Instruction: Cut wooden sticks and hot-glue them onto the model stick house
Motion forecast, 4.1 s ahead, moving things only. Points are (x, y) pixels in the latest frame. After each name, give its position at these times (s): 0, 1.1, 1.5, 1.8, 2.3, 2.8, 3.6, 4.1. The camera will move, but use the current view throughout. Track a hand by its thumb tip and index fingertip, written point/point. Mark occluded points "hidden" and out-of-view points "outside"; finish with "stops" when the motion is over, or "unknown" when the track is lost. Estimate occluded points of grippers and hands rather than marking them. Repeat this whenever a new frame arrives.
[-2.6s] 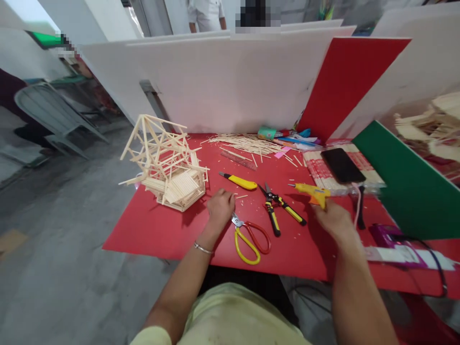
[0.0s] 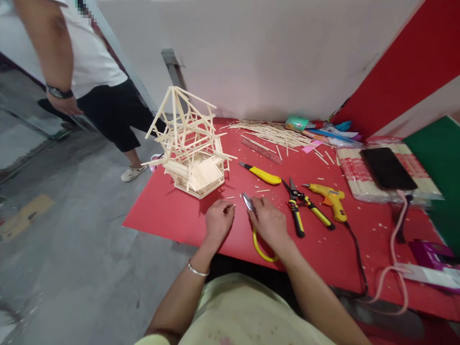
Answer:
yellow hot glue gun: (331, 197) hidden hidden (239, 176) (209, 168) (214, 172) (225, 183) (209, 170)
short wooden stick piece: (234, 206) (211, 208) (206, 203) (196, 203) (194, 200) (194, 199) (196, 201) (190, 195)
left hand: (233, 206)/(235, 205) (213, 211)/(208, 204) (209, 206)/(208, 201) (197, 206)/(201, 203) (190, 201)/(198, 200) (192, 202)/(197, 201) (196, 205)/(202, 203) (191, 197)/(196, 199)

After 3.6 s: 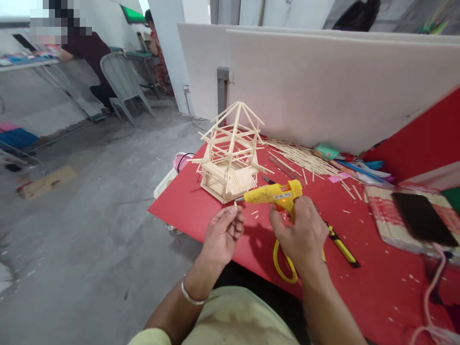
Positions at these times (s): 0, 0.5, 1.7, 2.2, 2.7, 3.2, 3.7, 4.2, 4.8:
yellow hot glue gun: (279, 195) (266, 180) (266, 182) (268, 184) (269, 183) (270, 184) stops
short wooden stick piece: (236, 205) (229, 197) (229, 196) stops
left hand: (237, 208)/(240, 208) (232, 200)/(233, 203) (231, 196)/(231, 199) (231, 195)/(231, 198) (230, 197)/(229, 196) stops
right hand: (277, 207)/(286, 203) (271, 194)/(278, 186) (271, 195)/(278, 185) (272, 197)/(279, 193) (272, 197)/(279, 195) stops

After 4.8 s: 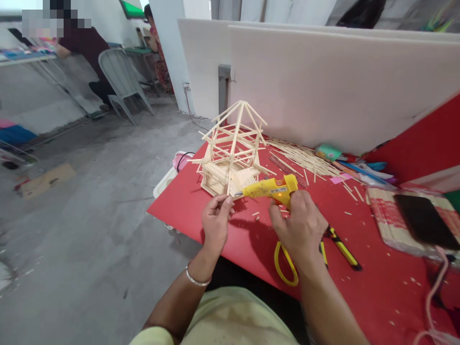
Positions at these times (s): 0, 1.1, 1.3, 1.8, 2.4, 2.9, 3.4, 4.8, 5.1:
yellow hot glue gun: (275, 189) (331, 223) (336, 233) (345, 234) stops
right hand: (276, 201)/(284, 198) (336, 239)/(336, 236) (344, 248)/(345, 245) (266, 215)/(262, 209) (238, 203)/(234, 200) stops

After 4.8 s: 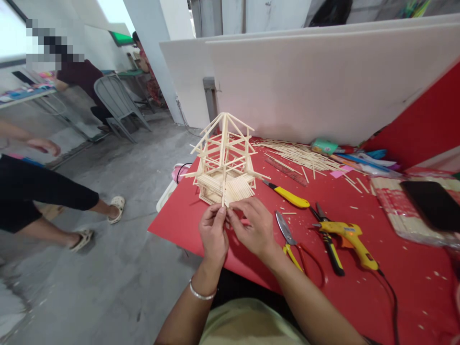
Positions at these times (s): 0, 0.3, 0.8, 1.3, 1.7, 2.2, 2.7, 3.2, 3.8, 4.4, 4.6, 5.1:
right hand: (233, 213)/(230, 209) (233, 216)/(229, 210) (236, 212)/(227, 207) (237, 215)/(227, 208) (237, 215)/(228, 208) (236, 215)/(228, 209) (238, 214)/(231, 207) (235, 213)/(232, 210) (234, 213)/(232, 211) (235, 218)/(230, 212) (236, 217)/(232, 216) (234, 241)/(242, 251)

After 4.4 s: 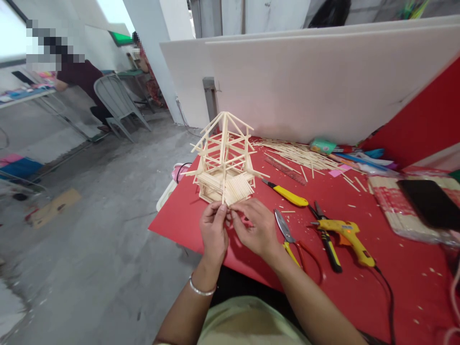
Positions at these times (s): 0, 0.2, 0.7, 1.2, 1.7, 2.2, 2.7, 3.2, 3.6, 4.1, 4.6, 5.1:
right hand: (235, 215)/(230, 210) (235, 215)/(232, 214) (234, 239)/(241, 248) (233, 243)/(239, 252) stops

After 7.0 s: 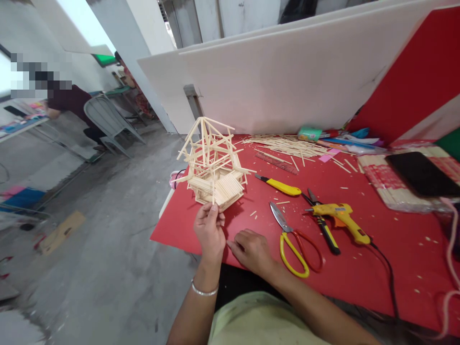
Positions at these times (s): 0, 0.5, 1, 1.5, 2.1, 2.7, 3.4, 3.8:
left hand: (215, 205)/(214, 206) (215, 206)/(214, 206) (215, 205)/(214, 206) (215, 205)/(214, 206) (215, 206)/(213, 206) (215, 206)/(214, 207) (239, 215)/(238, 215) (256, 218)/(256, 218)
right hand: (231, 242)/(239, 249) (231, 242)/(239, 249) (231, 242)/(240, 249) (231, 242)/(239, 249) (231, 242)/(239, 249) (232, 241)/(239, 249) (290, 202)/(288, 203) (285, 202)/(285, 202)

